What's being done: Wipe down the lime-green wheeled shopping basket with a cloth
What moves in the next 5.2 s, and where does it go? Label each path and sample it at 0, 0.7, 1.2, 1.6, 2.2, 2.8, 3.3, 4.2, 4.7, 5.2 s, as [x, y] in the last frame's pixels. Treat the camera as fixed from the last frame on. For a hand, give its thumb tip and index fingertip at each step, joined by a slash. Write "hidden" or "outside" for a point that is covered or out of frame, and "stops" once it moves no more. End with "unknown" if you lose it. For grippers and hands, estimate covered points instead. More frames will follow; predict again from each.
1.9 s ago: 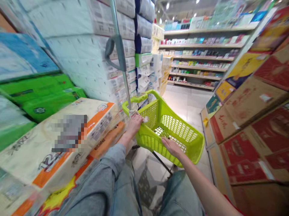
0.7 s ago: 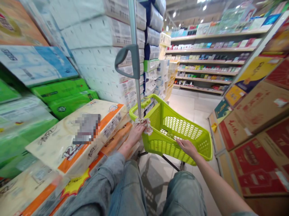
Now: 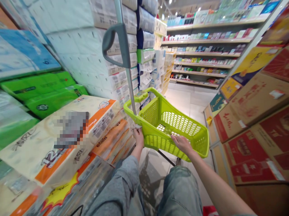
lime-green wheeled shopping basket: [166, 126] [165, 122] [168, 126] [170, 128] [177, 132] [177, 135] [176, 133] [167, 131] [160, 129] [156, 131]
patterned cleaning cloth: [135, 125] [128, 120] [121, 115] [128, 116] [143, 126] [141, 138] [142, 134] [152, 149] [142, 147] [146, 145]
right hand: [171, 136]/[174, 144] [172, 135]/[174, 143] [174, 136]/[176, 144] [177, 137]/[178, 142] [163, 126]/[156, 128] [168, 134]/[163, 139] [168, 133]/[163, 139] [174, 135]/[171, 141] [169, 131]/[170, 138] unknown

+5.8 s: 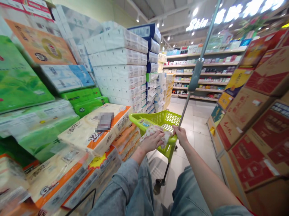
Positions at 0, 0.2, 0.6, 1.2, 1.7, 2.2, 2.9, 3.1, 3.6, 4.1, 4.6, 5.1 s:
lime-green wheeled shopping basket: [158, 127] [159, 128] [162, 129] [161, 129] [163, 133] [163, 131] [162, 131] [162, 131] [161, 131] [163, 129] stops
patterned cleaning cloth: [156, 134] [156, 134] [156, 132] [156, 129] [155, 132] [152, 130] [152, 128] [152, 124] [153, 126] [152, 123] [155, 131] [148, 120]
left hand: [163, 142]/[165, 135] [163, 138]/[164, 135] [165, 132]/[166, 131] [159, 123]/[157, 128] [160, 138]/[161, 131] [156, 136]/[159, 130] [153, 128]/[155, 124] [153, 121]/[152, 123] [155, 125]/[156, 124] [152, 120]/[152, 122] [160, 137]/[161, 129] [150, 121]/[146, 125]
right hand: [173, 125]/[175, 133] [174, 125]/[175, 134] [178, 126]/[180, 135] [178, 126]/[180, 135] [185, 129]/[188, 126] [169, 135]/[171, 139] [167, 134]/[169, 138] [166, 135]/[166, 133] [166, 134]/[167, 128] [169, 134]/[172, 139] [173, 134]/[175, 139] [173, 134]/[175, 139]

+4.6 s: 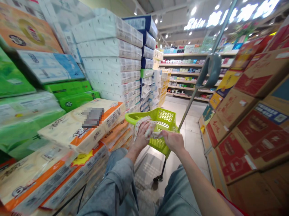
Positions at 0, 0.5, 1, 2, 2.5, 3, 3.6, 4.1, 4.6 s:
lime-green wheeled shopping basket: [154, 127] [155, 127] [156, 127] [158, 128] [159, 127] [160, 127] [159, 127] [161, 127] [163, 126]
patterned cleaning cloth: [146, 128] [139, 117] [146, 122] [144, 124] [138, 119] [133, 115] [131, 116] [138, 121] [140, 119]
left hand: [150, 134]/[152, 126] [141, 117]/[138, 122] [145, 123]/[143, 125] [142, 125]/[141, 127] unknown
right hand: [163, 131]/[165, 136] [163, 131]/[165, 136] [170, 128]/[173, 135] [174, 128]/[177, 134] [171, 127]/[174, 134] [172, 128]/[176, 134] [169, 127]/[173, 134] [171, 127]/[174, 135] [172, 126]/[175, 134]

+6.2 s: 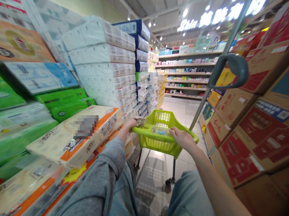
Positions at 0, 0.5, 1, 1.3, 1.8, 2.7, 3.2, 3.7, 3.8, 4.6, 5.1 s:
patterned cleaning cloth: [139, 122] [137, 126] [134, 131] [134, 127] [137, 128] [143, 130] [149, 141] [150, 145] [151, 146] [166, 147] [155, 137]
right hand: [170, 130]/[171, 131] [168, 130]/[172, 132] [168, 131]/[172, 131] [167, 131]/[171, 131] [169, 131]/[172, 130] [170, 130]/[172, 129] [175, 132]/[175, 129] [171, 126]/[175, 132] [172, 126]/[176, 133] [183, 126]/[187, 134] [183, 126]/[188, 135]

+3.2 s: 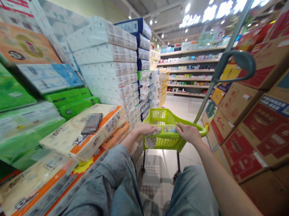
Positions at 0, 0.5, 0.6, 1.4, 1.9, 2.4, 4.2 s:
patterned cleaning cloth: [152, 137] [153, 141] [153, 142] [168, 142] [157, 133] [164, 135] [160, 135]
left hand: [158, 128]/[155, 131] [159, 132]/[154, 137] [159, 132]/[155, 137] [164, 142]/[163, 146] [151, 129]/[155, 125] [162, 137]/[165, 135] [161, 134]/[160, 138]
right hand: [176, 128]/[177, 126] [173, 123]/[176, 128] [173, 123]/[177, 129] [184, 122]/[188, 130] [185, 122]/[190, 131] [185, 122]/[191, 132] [188, 122]/[192, 131]

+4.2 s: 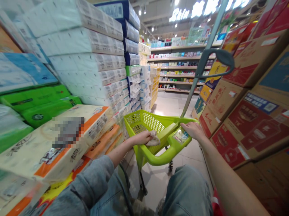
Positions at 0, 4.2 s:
patterned cleaning cloth: [153, 139] [139, 139]
left hand: [153, 138]/[152, 142] [147, 147]/[144, 139]
right hand: [181, 123]/[185, 132] [154, 137]/[159, 142]

